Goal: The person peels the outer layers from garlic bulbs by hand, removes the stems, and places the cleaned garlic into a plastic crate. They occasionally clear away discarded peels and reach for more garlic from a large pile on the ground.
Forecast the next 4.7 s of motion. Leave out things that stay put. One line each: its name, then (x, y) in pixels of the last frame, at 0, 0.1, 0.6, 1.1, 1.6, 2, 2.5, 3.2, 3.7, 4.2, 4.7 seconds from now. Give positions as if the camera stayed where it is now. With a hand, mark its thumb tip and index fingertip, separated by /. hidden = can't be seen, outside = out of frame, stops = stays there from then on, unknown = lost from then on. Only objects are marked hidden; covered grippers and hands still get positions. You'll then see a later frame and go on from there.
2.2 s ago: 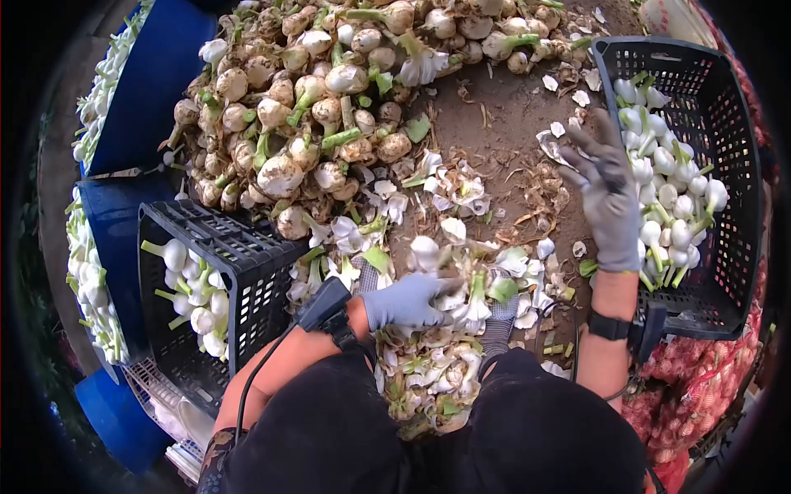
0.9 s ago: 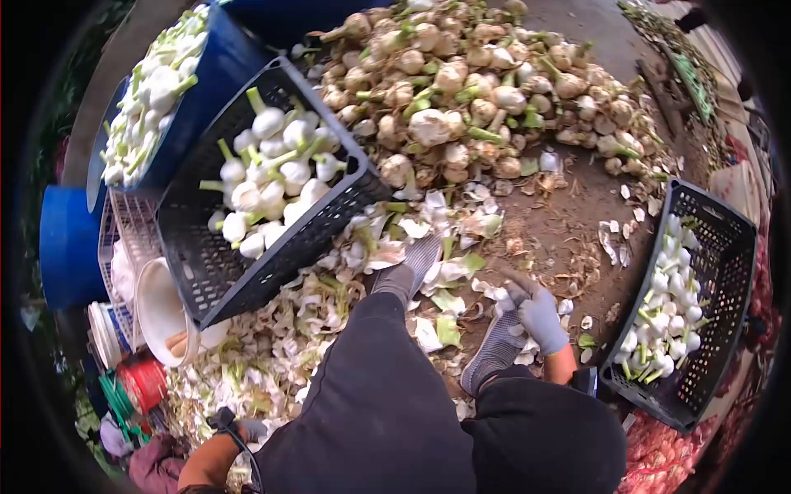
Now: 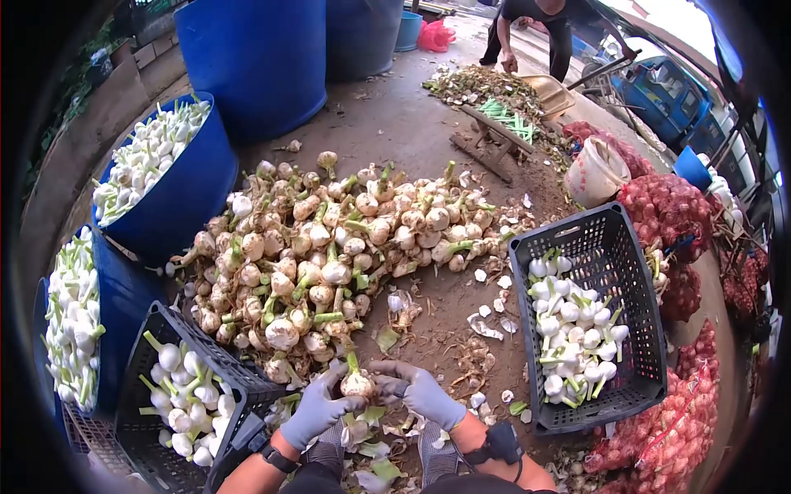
garlic bulb with green stem: (357, 384) (372, 390) (368, 379) (368, 390) (366, 384) (357, 387) (352, 376) (360, 374) (357, 371) (349, 379) hidden
left hand: (365, 402)/(357, 366) (377, 409)/(372, 364) (375, 396)/(367, 357) (373, 398)/(373, 368) (370, 394)/(359, 361) (366, 389)/(364, 380) (328, 356)/(345, 358) (338, 358)/(346, 352) (365, 382)/(357, 374) (331, 385)/(326, 382) (232, 387)/(209, 351)
right hand: (379, 382)/(372, 368) (377, 381)/(373, 373) (383, 378)/(381, 390) (383, 384)/(378, 379) (382, 390)/(369, 377) (382, 402)/(370, 393) (373, 403)/(373, 375) (367, 380)/(363, 354) (385, 383)/(378, 365) (415, 364)/(415, 362) (359, 334)/(352, 317)

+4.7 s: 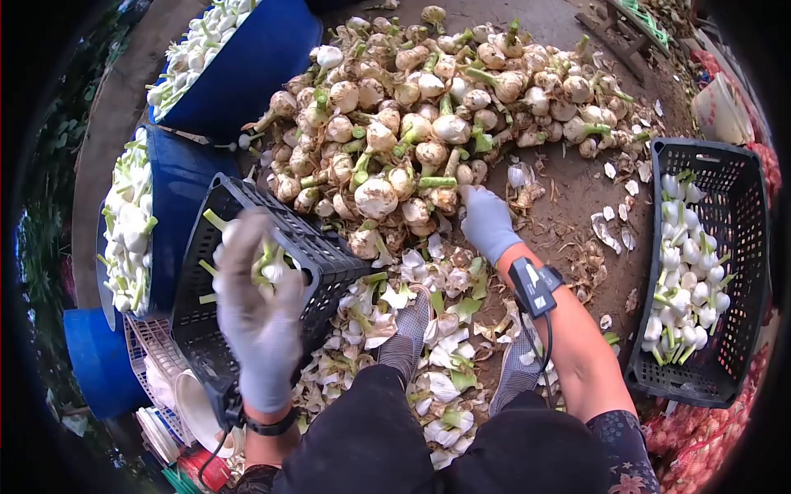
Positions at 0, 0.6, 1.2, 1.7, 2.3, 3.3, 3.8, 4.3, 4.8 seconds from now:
garlic bulb with green stem: (447, 199) (474, 264) (476, 261) (373, 292) hidden hidden hidden hidden hidden
large garlic bulb with thick stem: (376, 198) (376, 198) (376, 198) (376, 198) (433, 248) (456, 255) (445, 278) (433, 275) (487, 242)
left hand: (292, 274)/(261, 222) (486, 295)/(475, 229) (495, 266)/(484, 229) (381, 279)/(394, 267) (428, 271)/(420, 216) (447, 247)/(461, 218) (440, 244)/(442, 234) (407, 241)/(434, 252) (474, 204)/(502, 207)
right hand: (469, 208)/(464, 186) (498, 254)/(488, 273) (496, 269)/(489, 259) (509, 262)/(516, 244) (463, 242)/(449, 215) (487, 268)/(487, 256) (460, 321)/(449, 307) (513, 306)/(505, 301) (490, 284)/(491, 251)

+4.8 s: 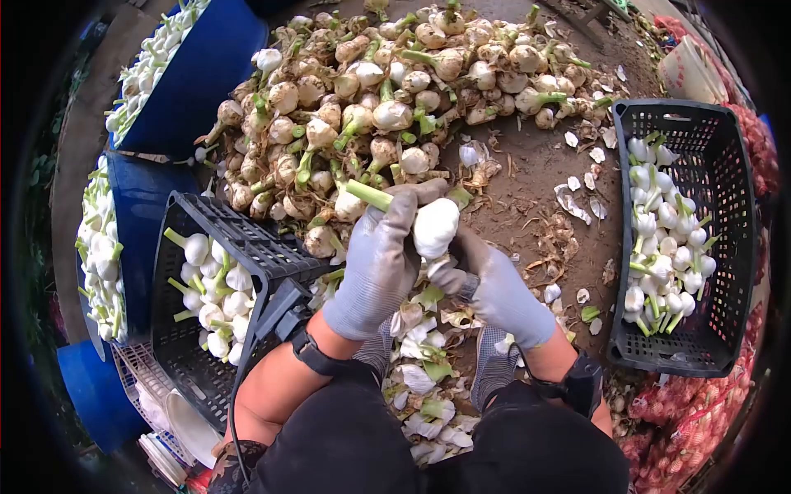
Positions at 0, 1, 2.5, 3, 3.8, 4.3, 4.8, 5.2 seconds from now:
small white garlic bulb: (414, 161) (413, 165) (426, 244) (420, 253) hidden hidden hidden hidden
garlic bulb with long yellowish stem: hidden hidden (412, 176) (412, 176) (436, 185) (448, 242) (451, 255) (449, 237)
left hand: (401, 190)/(437, 188) (382, 208)/(386, 199) (435, 256)/(441, 248) (403, 225)/(413, 217) (402, 231)/(393, 191) (452, 269)/(444, 219) (443, 270)/(450, 240) (446, 253)/(437, 209)
right hand: (434, 272)/(435, 237) (415, 163)/(416, 146) (456, 264)/(447, 251) (480, 266)/(486, 259) (439, 202)/(433, 189) (456, 243)/(445, 252) (461, 271)/(448, 253) (467, 264)/(461, 220)

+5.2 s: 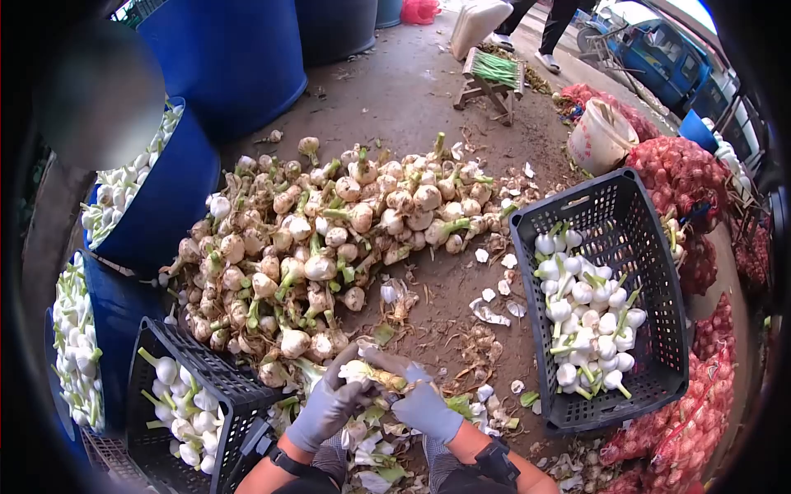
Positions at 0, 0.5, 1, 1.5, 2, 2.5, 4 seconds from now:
garlic bulb with long yellowish stem: (358, 374) (372, 390) (377, 401) (359, 385) (408, 390) hidden hidden
garlic bulb with green stem: (321, 345) (321, 345) (321, 345) (321, 345) (321, 345) (329, 327) (384, 393)
left hand: (362, 384)/(357, 348) (356, 360)/(368, 367) (392, 415)/(393, 387) (346, 366)/(368, 359) (392, 394)/(402, 380) (344, 339)/(349, 332) (390, 388)/(391, 368)
right hand: (387, 388)/(375, 357) (387, 405)/(383, 398) (426, 369)/(415, 359) (440, 379)/(435, 362) (406, 408)/(407, 368) (439, 369)/(431, 353) (401, 393)/(396, 389)

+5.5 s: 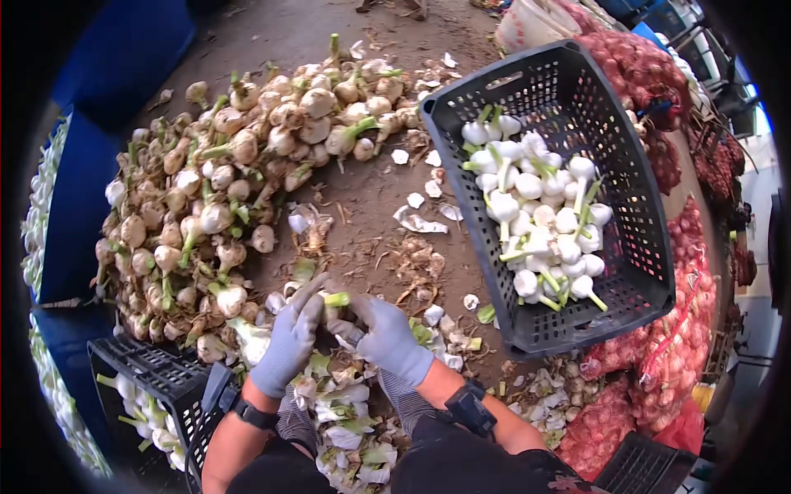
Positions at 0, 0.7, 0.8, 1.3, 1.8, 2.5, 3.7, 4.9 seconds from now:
garlic bulb with green stem: (321, 305) (314, 324) (310, 321) (304, 339) (287, 337) hidden hidden hidden
garlic bulb with green stem: (231, 300) (231, 300) (231, 300) (231, 300) (231, 300) (234, 295) (286, 335) hidden
left hand: (322, 301)/(324, 273) (309, 332)/(314, 300) (285, 318)/(305, 292) (280, 305)/(295, 296) (260, 316)/(287, 305) (242, 289)/(217, 277) (270, 335)/(271, 312) (230, 346)/(222, 319)
right hand: (333, 326)/(333, 281) (334, 319)/(336, 317) (339, 326)/(343, 313) (338, 354)/(318, 343) (369, 378)/(363, 371) (415, 296)/(385, 252) (310, 355)/(302, 347) (341, 412)/(325, 408)

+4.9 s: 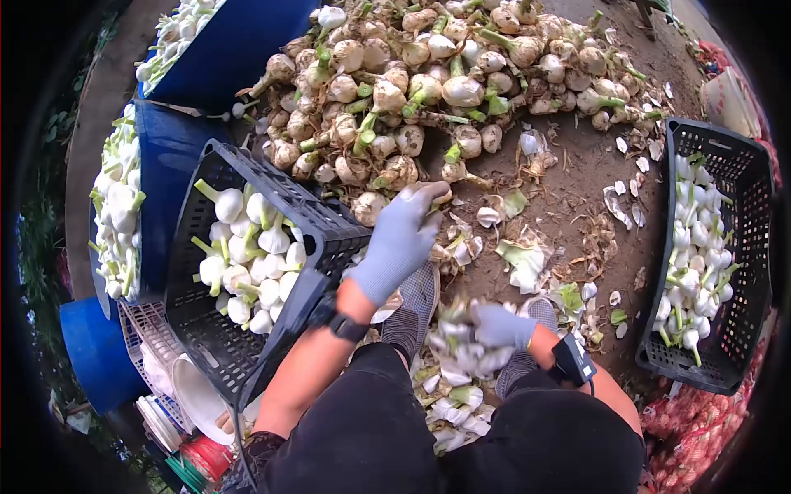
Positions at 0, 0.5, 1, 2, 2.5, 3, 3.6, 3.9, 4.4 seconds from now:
garlic bulb with green stem: (433, 198) (453, 231) (516, 255) (488, 239) (491, 250) (428, 231) (455, 259) (465, 274) (479, 285)
garlic bulb with dry brown stem: (454, 172) (454, 172) (454, 172) (454, 172) (454, 172) (454, 172) (466, 223) (480, 237) (498, 239)
left hand: (433, 215)/(445, 183) (452, 235)/(460, 214) (525, 281)/(530, 228) (506, 251)/(495, 220) (503, 250)/(496, 230) (408, 206)/(433, 190) (489, 248)/(471, 205) (494, 260)/(487, 217) (508, 261)/(501, 207)
right hand: (472, 337)/(453, 326) (503, 265)/(498, 238) (534, 241)/(523, 254) (504, 274)/(499, 259) (515, 253)/(508, 239) (526, 255)/(514, 232) (518, 218)/(507, 213) (498, 240)/(489, 243) (519, 238)/(508, 235)

